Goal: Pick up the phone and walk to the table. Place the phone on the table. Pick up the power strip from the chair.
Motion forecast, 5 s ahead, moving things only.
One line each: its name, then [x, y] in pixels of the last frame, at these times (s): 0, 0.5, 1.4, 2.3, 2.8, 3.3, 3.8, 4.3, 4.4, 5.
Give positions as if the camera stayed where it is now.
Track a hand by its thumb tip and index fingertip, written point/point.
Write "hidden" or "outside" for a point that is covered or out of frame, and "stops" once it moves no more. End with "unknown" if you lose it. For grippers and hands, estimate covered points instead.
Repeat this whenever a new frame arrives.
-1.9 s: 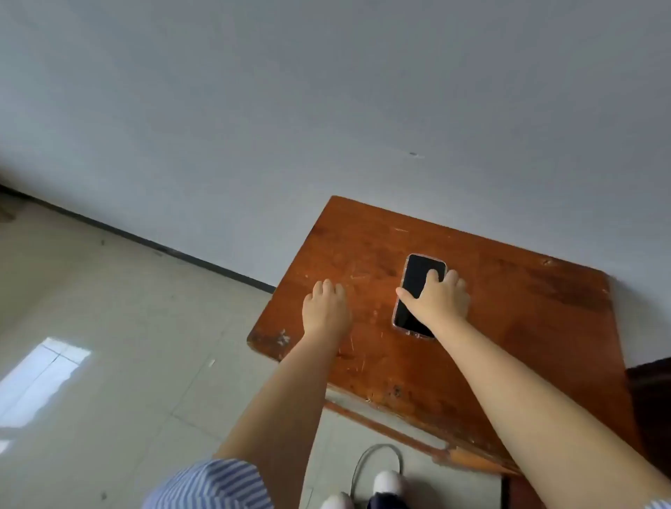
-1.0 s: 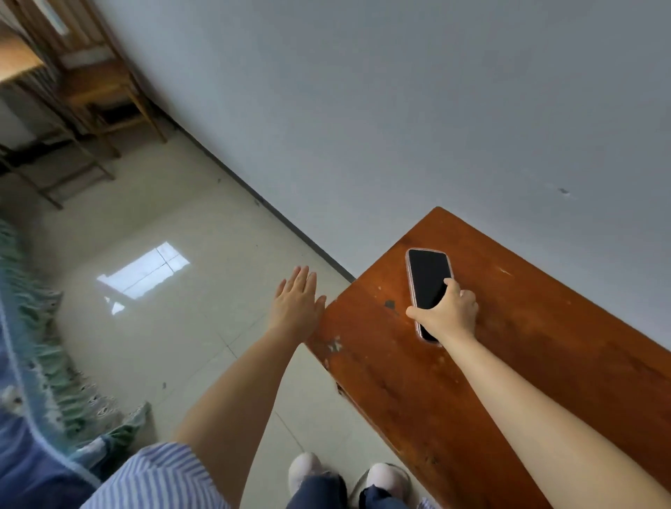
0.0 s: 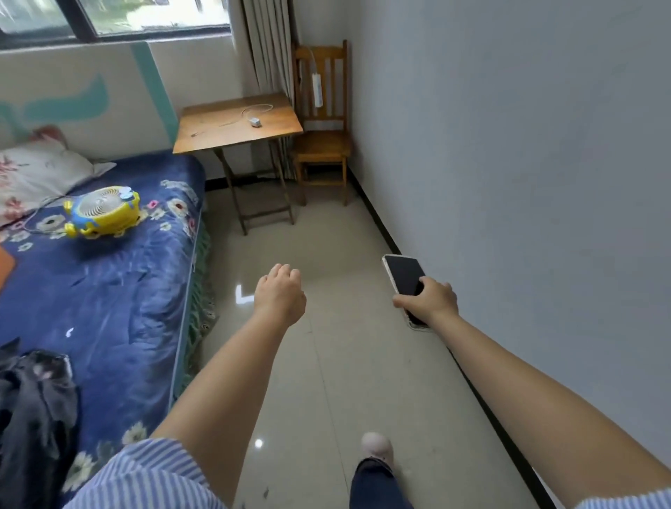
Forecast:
black smartphone in a clear case: [409, 291] [341, 156] [306, 83] [277, 91] [269, 111] stops
left hand: [294, 288]/[291, 281] [265, 160]/[262, 158] [251, 86]/[248, 85] [247, 101]/[247, 105] [251, 116]/[251, 116] [252, 119]/[250, 120] [262, 99]/[261, 103] [306, 66]/[305, 71] [310, 64]/[310, 68] [306, 59]/[307, 63]
right hand: [393, 298]/[410, 296] [331, 159]/[344, 159] [297, 82]/[309, 80] [272, 91]/[281, 88] [264, 113]/[270, 108] [263, 120]/[270, 115] [287, 86]/[289, 89] [323, 51]/[322, 47] [323, 48]/[323, 46] [327, 55]/[324, 49]

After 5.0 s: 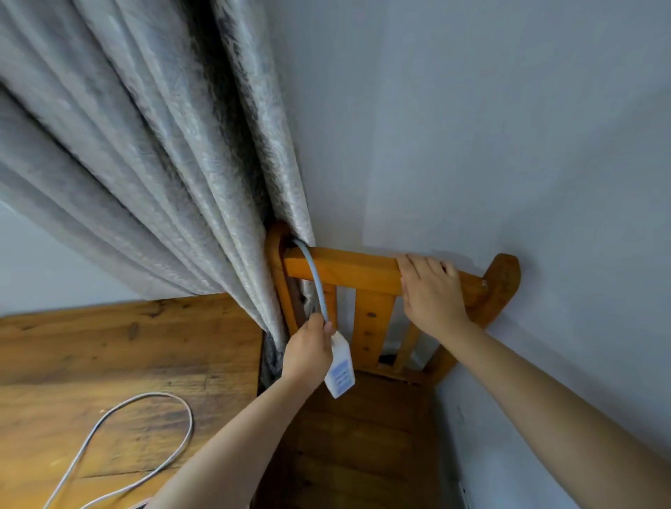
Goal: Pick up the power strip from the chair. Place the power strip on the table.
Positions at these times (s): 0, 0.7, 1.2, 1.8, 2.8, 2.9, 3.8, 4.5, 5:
white power strip: [338, 364] [264, 353] outside hidden outside outside outside outside [35, 412]
left hand: [326, 318]/[328, 331] [221, 258]/[236, 267] [66, 430]/[61, 467] outside outside outside outside/[16, 448] outside [18, 437]/[26, 397]
right hand: [415, 300]/[409, 270] [414, 282]/[401, 245] [226, 331]/[224, 284] outside outside outside [87, 440]/[114, 435] [91, 449]/[87, 441] [92, 452]/[88, 435]

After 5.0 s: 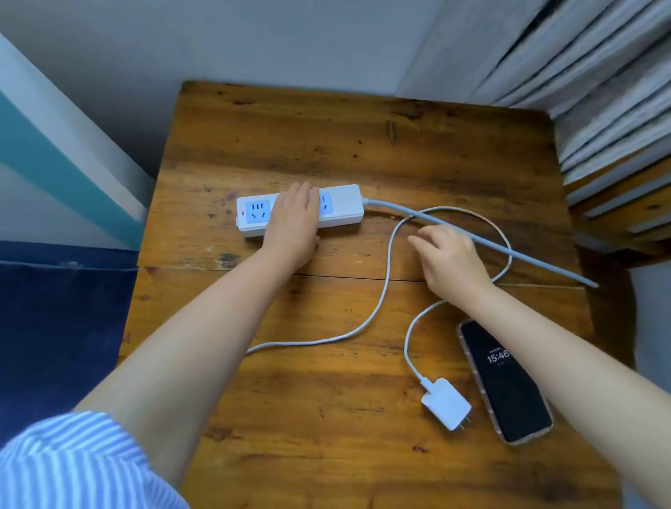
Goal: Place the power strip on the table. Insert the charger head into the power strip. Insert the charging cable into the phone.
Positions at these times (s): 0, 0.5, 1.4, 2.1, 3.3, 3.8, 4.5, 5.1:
white charger head: [447, 404] [447, 404] [343, 285] [304, 198] hidden [297, 197] stops
white charging cable: [389, 262] [389, 262] [315, 309] [324, 254] [324, 254] [261, 292] [320, 272] [351, 301]
left hand: [314, 229]/[314, 185] [289, 355]/[292, 349] [208, 339]/[218, 327] [223, 289]/[196, 263] [230, 296]/[206, 267] [190, 354]/[185, 358] [324, 354]/[339, 374] [344, 376]/[364, 394]
right hand: [430, 257]/[414, 240] [434, 393]/[388, 387] [329, 307]/[344, 269] [314, 203]/[301, 180] [294, 212]/[287, 197] [279, 245]/[275, 239] [446, 390]/[435, 376] [408, 420]/[398, 404]

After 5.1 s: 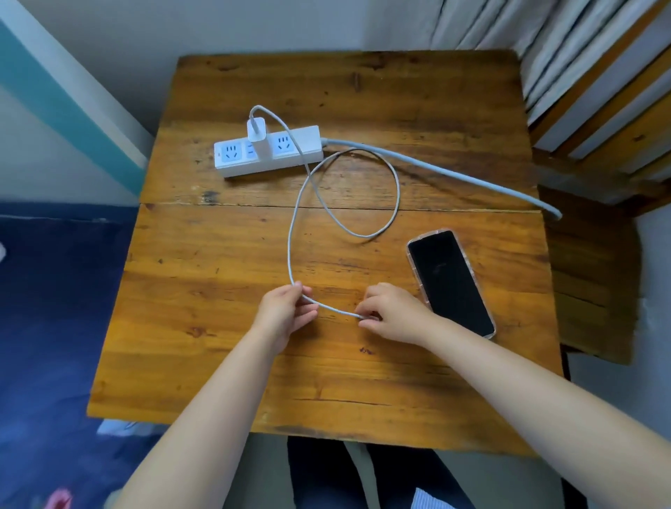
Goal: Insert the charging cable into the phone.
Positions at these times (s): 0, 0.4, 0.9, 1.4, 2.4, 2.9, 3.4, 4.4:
black smartphone in a clear case: [451, 285] [451, 285] [391, 282] [226, 299] [142, 234] [154, 240] [167, 252] [214, 242]
white charging cable: [296, 210] [324, 222] [328, 207] [287, 168] [298, 162] [297, 158] [303, 157] [313, 160]
left hand: [298, 281]/[311, 291] [309, 289]/[317, 294] [284, 321]/[294, 324] [230, 328]/[230, 325] [179, 236]/[183, 244] [190, 240]/[195, 256] [206, 254]/[217, 270] [235, 254]/[228, 275]
right hand: [353, 317]/[350, 310] [420, 245]/[424, 233] [375, 242]/[405, 216] [238, 273]/[272, 234] [261, 229]/[252, 248] [234, 238]/[240, 247] [243, 250]/[254, 258] [278, 246]/[274, 248]

